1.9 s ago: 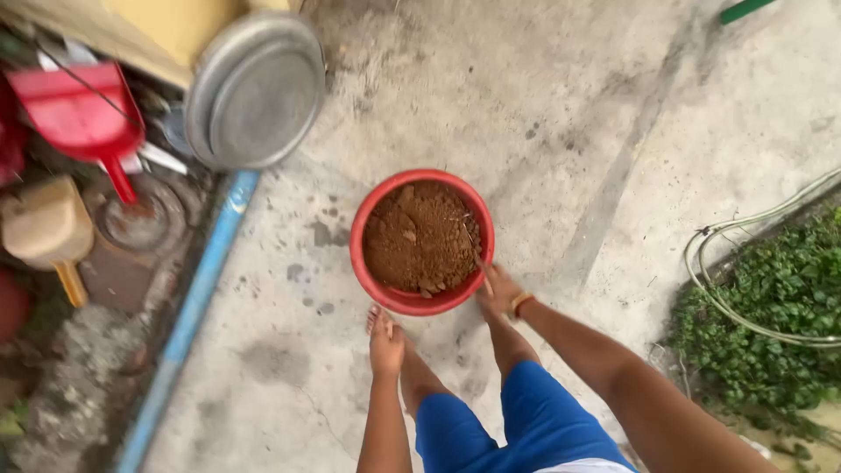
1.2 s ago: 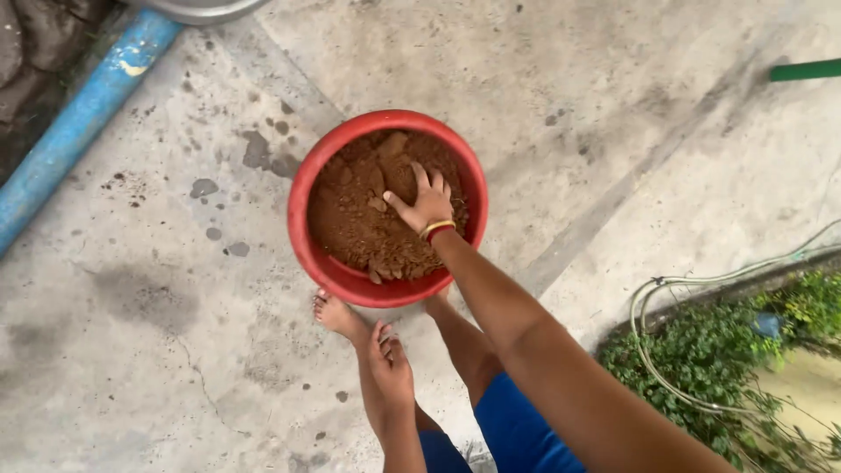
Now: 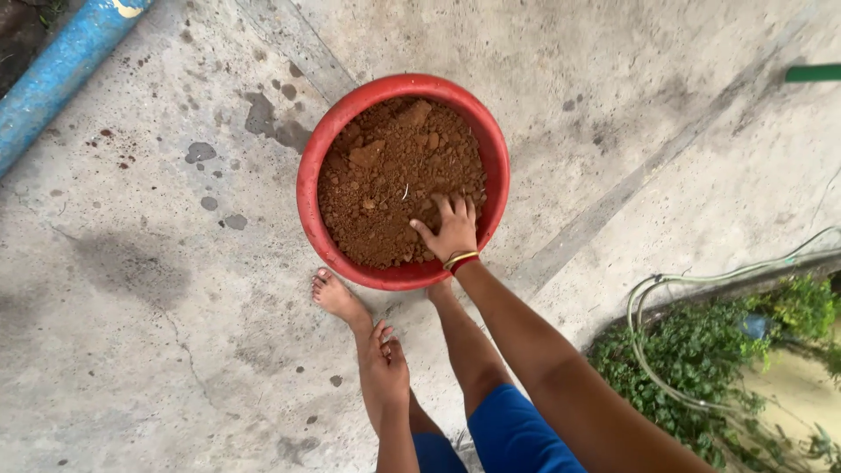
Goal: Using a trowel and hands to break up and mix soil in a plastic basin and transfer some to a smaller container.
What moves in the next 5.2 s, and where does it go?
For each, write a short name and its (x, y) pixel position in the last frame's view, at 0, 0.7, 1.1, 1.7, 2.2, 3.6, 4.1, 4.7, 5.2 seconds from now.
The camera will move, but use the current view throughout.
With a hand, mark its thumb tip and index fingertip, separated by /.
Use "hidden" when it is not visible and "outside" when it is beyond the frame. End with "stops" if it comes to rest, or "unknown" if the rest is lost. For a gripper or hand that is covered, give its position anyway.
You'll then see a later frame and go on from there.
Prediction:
metal trowel: hidden hidden hidden hidden hidden hidden hidden outside (241, 424)
left hand: (393, 339)/(383, 320) (399, 346)/(392, 328) (394, 346)/(388, 328) (389, 342)/(381, 323) (386, 208)/(387, 195) (399, 209)/(394, 193) (328, 237)/(241, 231) (214, 429)/(226, 362) (259, 427)/(250, 393)
right hand: (412, 221)/(440, 189) (430, 246)/(446, 198) (430, 197)/(444, 154) (414, 178)/(431, 148) (394, 227)/(390, 197) (403, 198)/(406, 187) (406, 188)/(410, 203) (410, 191)/(411, 196) (403, 195)/(402, 188)

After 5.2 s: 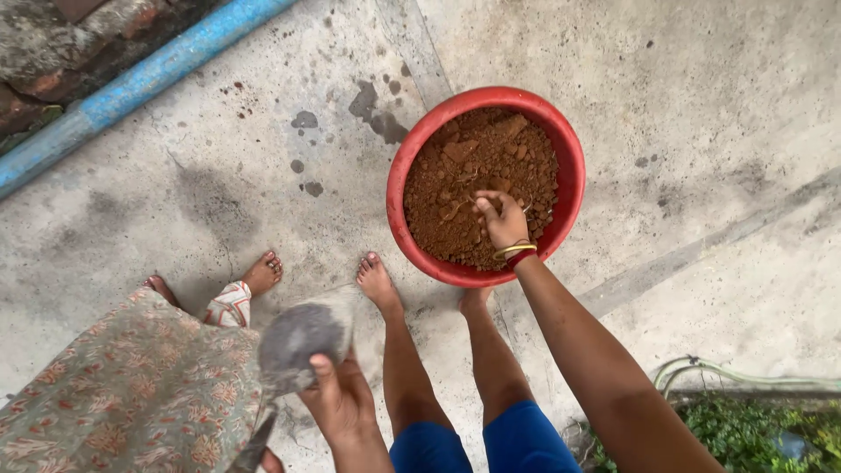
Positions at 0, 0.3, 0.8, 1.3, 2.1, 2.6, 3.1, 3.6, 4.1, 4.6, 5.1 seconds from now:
metal trowel: (300, 352) (361, 334) (450, 253) (478, 231) (469, 239) (464, 220) (413, 243) (439, 233) (429, 239) (453, 231) (437, 222)
left hand: (320, 355)/(311, 330) (377, 336)/(360, 322) (458, 262)/(454, 259) (425, 276)/(344, 266) (469, 277)/(457, 277) (458, 250)/(447, 259) (423, 293)/(405, 293) (444, 251)/(438, 251) (442, 298)/(426, 271) (457, 264)/(456, 262) (441, 272)/(429, 248)
right hand: (481, 197)/(479, 192) (480, 195)/(485, 203) (491, 207)/(502, 181) (504, 221)/(506, 228) (510, 200)/(522, 165) (510, 201)/(517, 169) (511, 221)/(522, 191) (507, 220)/(519, 188) (496, 228)/(496, 203) (474, 238)/(491, 217) (511, 223)/(505, 211)

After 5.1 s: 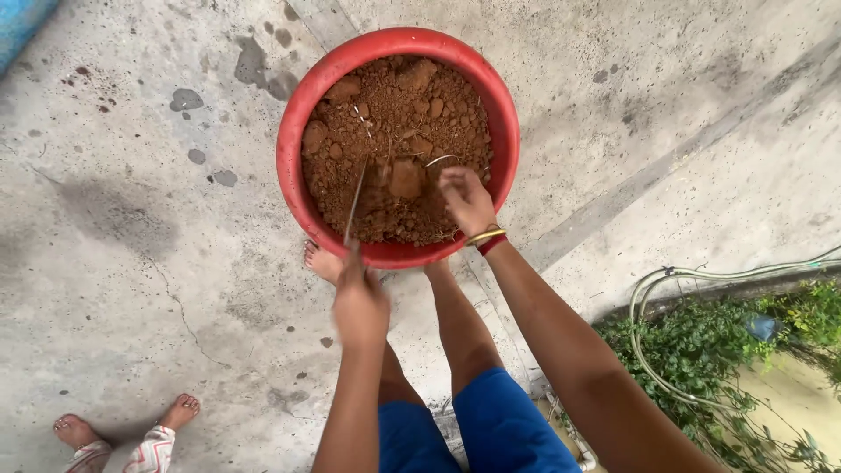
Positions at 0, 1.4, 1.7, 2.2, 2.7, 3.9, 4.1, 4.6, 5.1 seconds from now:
metal trowel: (355, 210) (344, 185) (374, 159) (339, 164) (372, 149) (350, 170) (379, 173) (352, 187) (337, 182)
left hand: (371, 267)/(353, 242) (367, 247)/(349, 232) (364, 215)/(352, 214) (383, 222)/(369, 226) (384, 219)/(373, 221) (390, 256)/(384, 246) (393, 245)/(390, 241) (382, 276)/(368, 259) (381, 258)/(381, 250)
right hand: (450, 187)/(444, 171) (371, 169)/(391, 120) (405, 169)/(407, 129) (428, 161)/(424, 137) (422, 158)/(421, 130) (438, 130)/(382, 147) (449, 128)/(380, 140) (454, 144)/(381, 160) (460, 139)/(405, 146)

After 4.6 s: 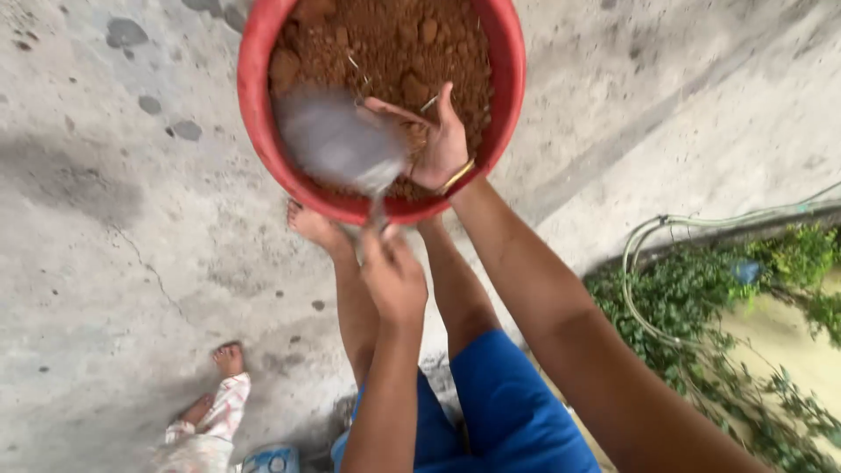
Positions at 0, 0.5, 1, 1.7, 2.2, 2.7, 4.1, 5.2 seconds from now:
metal trowel: (342, 145) (323, 138) (300, 174) (308, 136) (276, 144) (317, 169) (308, 175) (321, 176)
left hand: (381, 245)/(364, 227) (378, 225)/(377, 216) (343, 252)/(348, 243) (356, 228)/(341, 209) (352, 237)/(344, 217) (349, 247)/(336, 232) (344, 248)/(332, 244) (357, 251)/(342, 243)
right hand: (456, 91)/(372, 113) (463, 86)/(398, 96) (375, 164)/(380, 117) (410, 84)/(350, 102) (395, 120)/(376, 103) (393, 127)/(392, 101) (431, 68)/(428, 116) (403, 113)/(416, 103)

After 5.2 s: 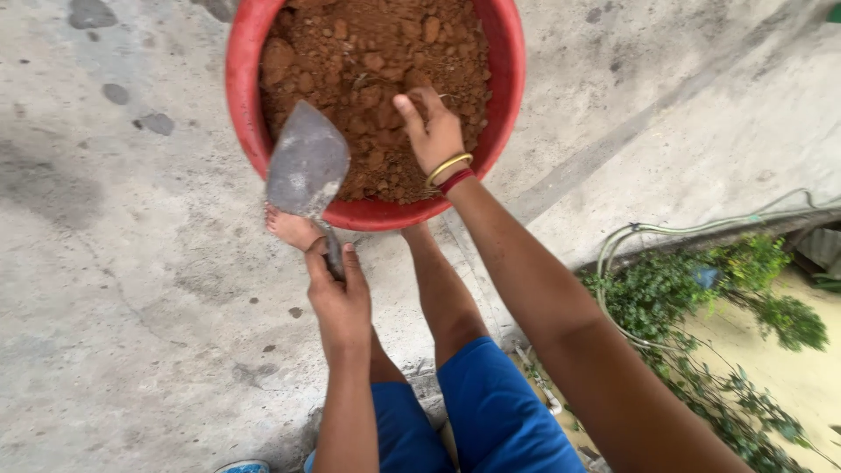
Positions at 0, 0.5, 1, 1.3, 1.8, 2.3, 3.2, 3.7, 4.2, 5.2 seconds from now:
red plastic basin of soil: (374, 89) (374, 89) (374, 89) (374, 89) (374, 89) (374, 89) (387, 78) (362, 96) (367, 143) (492, 352)
metal trowel: (307, 168) (316, 159) (323, 151) (328, 146) (325, 152) (333, 152) (346, 99) (334, 137) stops
right hand: (397, 104)/(409, 96) (368, 114)/(370, 103) (435, 138)/(429, 138) (424, 119)/(429, 109) (434, 105)/(426, 99) (429, 96)/(418, 89) (492, 152)/(503, 124) (484, 136)/(495, 125) (474, 210)/(479, 202) (449, 398)/(448, 401)

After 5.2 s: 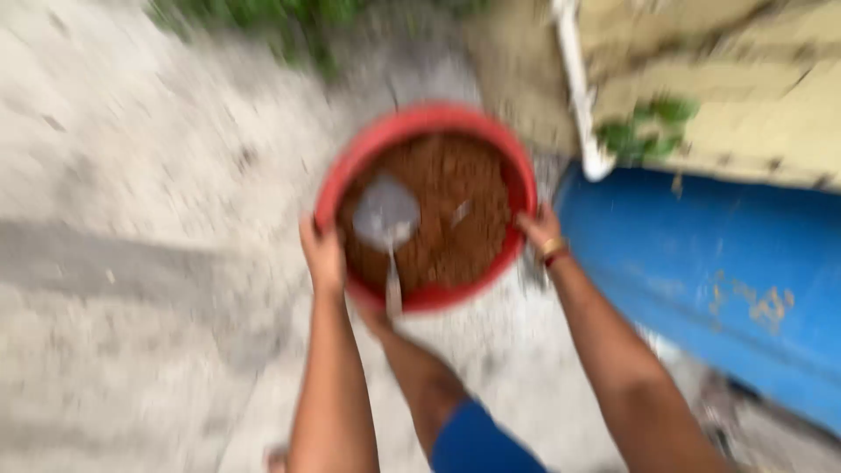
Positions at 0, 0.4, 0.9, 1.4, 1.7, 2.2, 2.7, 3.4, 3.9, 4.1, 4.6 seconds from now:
red plastic basin of soil: (426, 208) (439, 187) (445, 185) stops
metal trowel: (386, 218) (386, 218) (357, 212) (353, 204) (375, 177) (371, 177) (367, 187) (372, 196) (397, 204) (400, 206) (408, 198)
left hand: (331, 231)/(327, 224) (367, 174)/(355, 160) (396, 267)/(378, 252) (384, 245)/(375, 223) (407, 220)/(403, 196) (410, 228)/(405, 211) (433, 249)/(430, 229) (404, 247)/(394, 230) (390, 251)/(375, 234) (390, 258)/(373, 242) (424, 240)/(409, 228)
right hand: (515, 220)/(523, 210) (510, 222)/(516, 216) (427, 235)/(453, 200) (441, 227)/(452, 221) (462, 237)/(465, 232) (467, 237)/(470, 228) (453, 240)/(448, 239) (440, 245)/(440, 235) (421, 253)/(412, 241) (424, 250)/(422, 238) (445, 238)/(444, 235)

